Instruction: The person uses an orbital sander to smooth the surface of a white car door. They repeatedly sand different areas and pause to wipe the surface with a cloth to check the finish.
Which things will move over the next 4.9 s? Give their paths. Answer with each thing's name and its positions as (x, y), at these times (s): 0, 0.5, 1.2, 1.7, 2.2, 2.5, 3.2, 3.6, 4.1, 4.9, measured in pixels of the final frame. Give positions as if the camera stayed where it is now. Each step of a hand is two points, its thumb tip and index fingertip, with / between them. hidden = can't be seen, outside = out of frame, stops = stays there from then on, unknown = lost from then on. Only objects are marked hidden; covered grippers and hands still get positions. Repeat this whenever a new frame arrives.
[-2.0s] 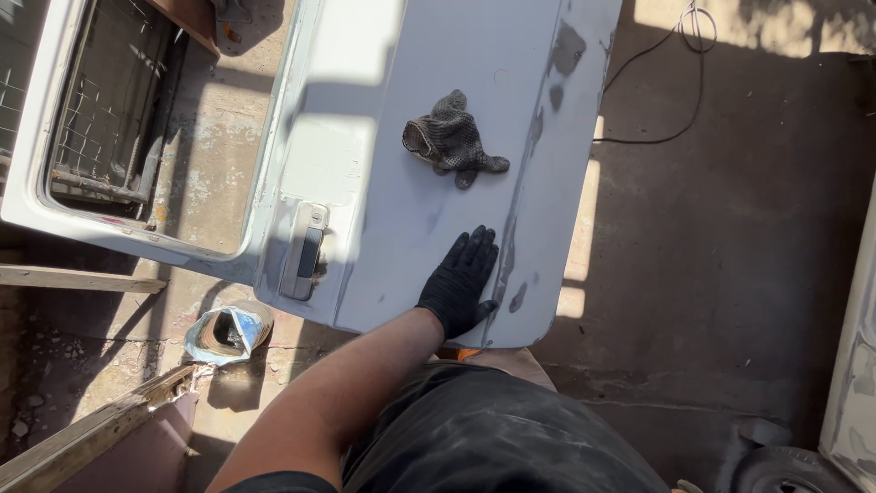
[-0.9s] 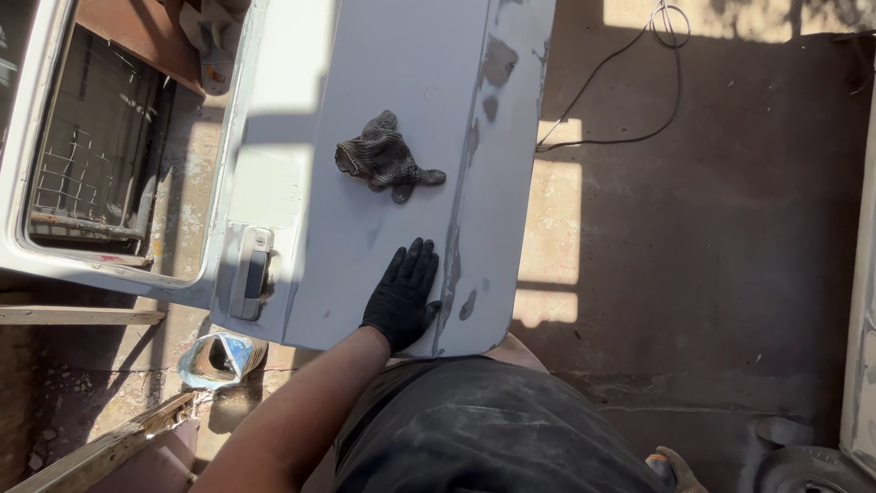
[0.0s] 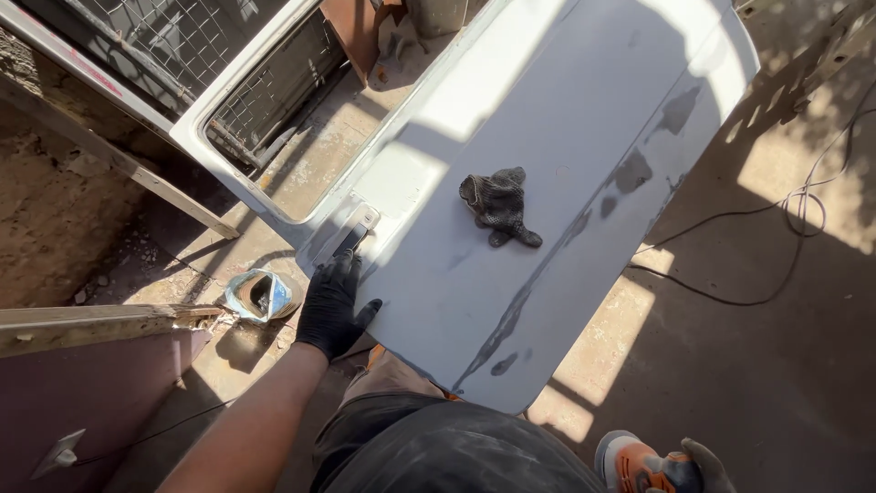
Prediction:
orange and grey orbital sander: (643, 466) (447, 164) (370, 148) (376, 149) (356, 162) (365, 152) (348, 153) (334, 160) stops
left hand: (378, 303)/(359, 258) (399, 281)/(363, 228) (393, 278)/(362, 225) stops
right hand: (655, 482)/(684, 442) (460, 181)/(465, 100) (370, 149)/(358, 103) (375, 150)/(367, 113) (359, 168)/(347, 118) (367, 154)/(352, 106) (348, 159)/(334, 115) (335, 170)/(319, 124) stops

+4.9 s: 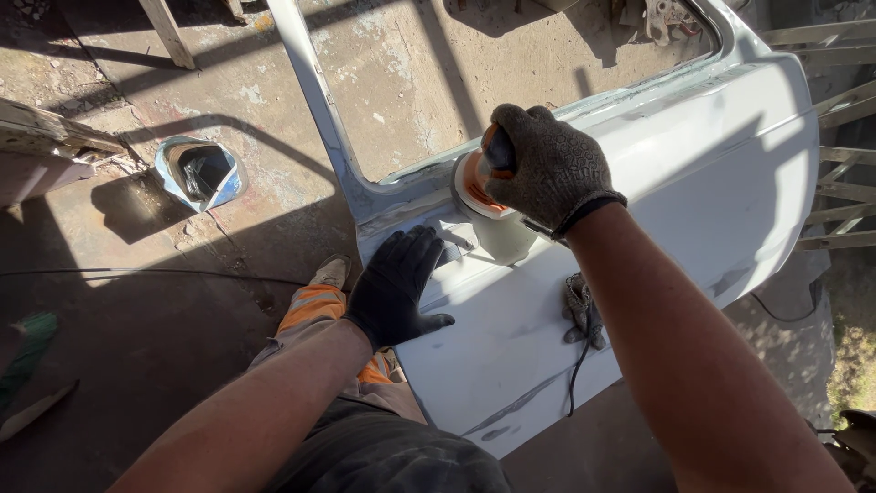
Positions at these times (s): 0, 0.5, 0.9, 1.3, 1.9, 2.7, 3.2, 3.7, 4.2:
orange and grey orbital sander: (489, 175) (536, 177) (545, 189) (534, 217) (535, 222) (525, 225) stops
left hand: (454, 323)/(444, 243) (450, 306)/(445, 217) (450, 300)/(423, 226) (458, 299)/(427, 226) stops
right hand: (492, 189)/(496, 129) (538, 180)/(558, 122) (540, 197)/(572, 139) (527, 230)/(556, 167) (522, 240)/(554, 172) stops

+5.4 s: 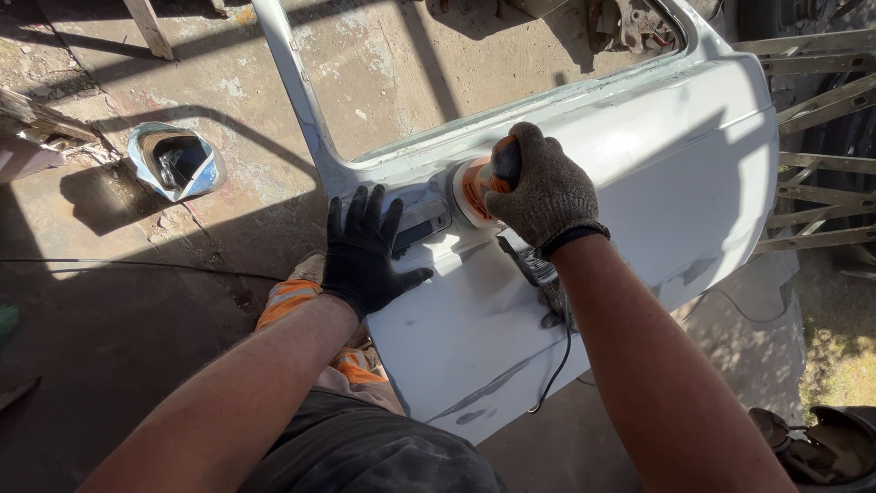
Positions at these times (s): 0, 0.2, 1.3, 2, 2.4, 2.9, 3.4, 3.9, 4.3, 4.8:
orange and grey orbital sander: (487, 186) (493, 196) (507, 182) (528, 171) (524, 167) (524, 171) (500, 183) (489, 189) (494, 189) (499, 185)
right hand: (484, 201)/(513, 137) (490, 208)/(518, 145) (501, 191)/(532, 128) (521, 174)/(547, 123) (518, 169)/(543, 121) (515, 175)/(546, 126) (499, 195)/(524, 139) (484, 205)/(509, 149) (490, 200)/(515, 150) (495, 189)/(522, 141)

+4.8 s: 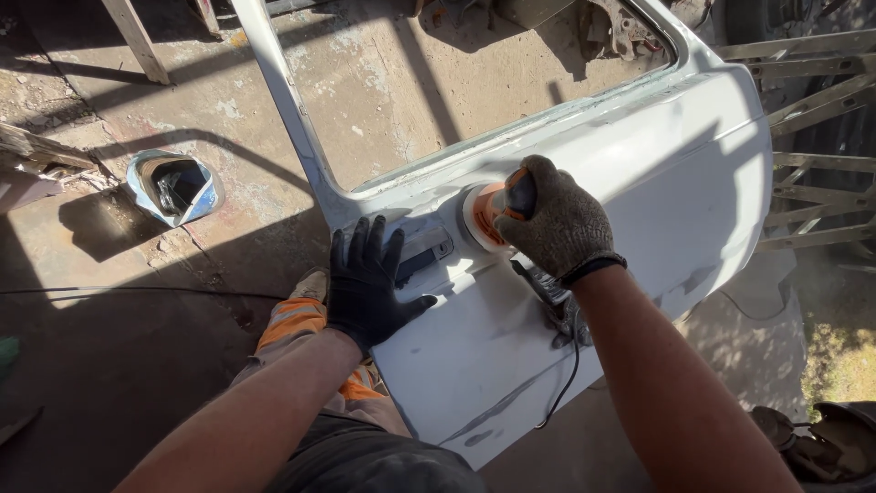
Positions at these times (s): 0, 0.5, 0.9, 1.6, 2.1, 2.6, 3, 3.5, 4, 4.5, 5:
right hand: (498, 218)/(522, 169) (495, 231)/(521, 180) (506, 222)/(535, 169) (494, 226)/(527, 174) (491, 237)/(514, 181) (492, 243)/(507, 184) (497, 236)/(507, 184) (511, 233)/(522, 176) (519, 230)/(528, 173) (517, 229)/(523, 173) (509, 227)/(524, 173)

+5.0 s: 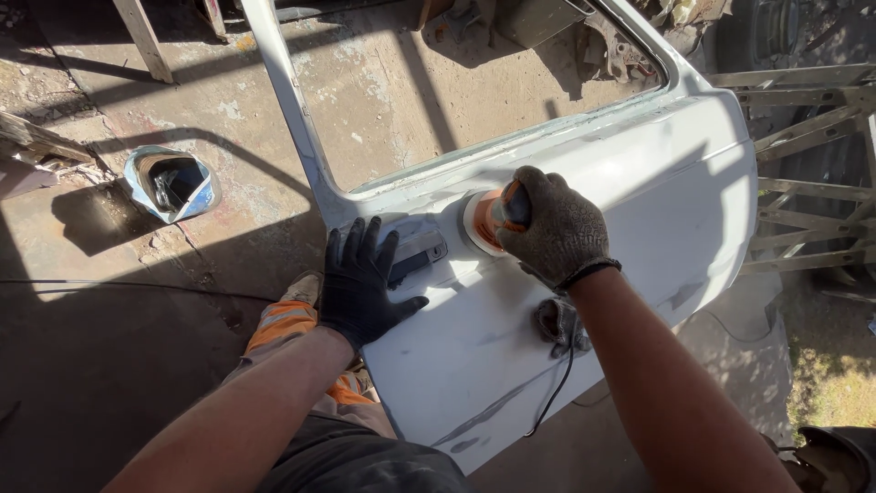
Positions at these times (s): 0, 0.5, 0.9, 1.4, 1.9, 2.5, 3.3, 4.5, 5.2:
orange and grey orbital sander: (498, 218) (491, 215) (494, 219) (520, 213) (521, 215) (492, 227) stops
right hand: (502, 233)/(519, 182) (490, 229)/(511, 181) (490, 235)/(515, 187) (519, 222)/(543, 173) (527, 231)/(536, 183) (506, 231)/(505, 220) (506, 235)/(505, 223) (516, 228)/(510, 213) (507, 232)/(506, 218)

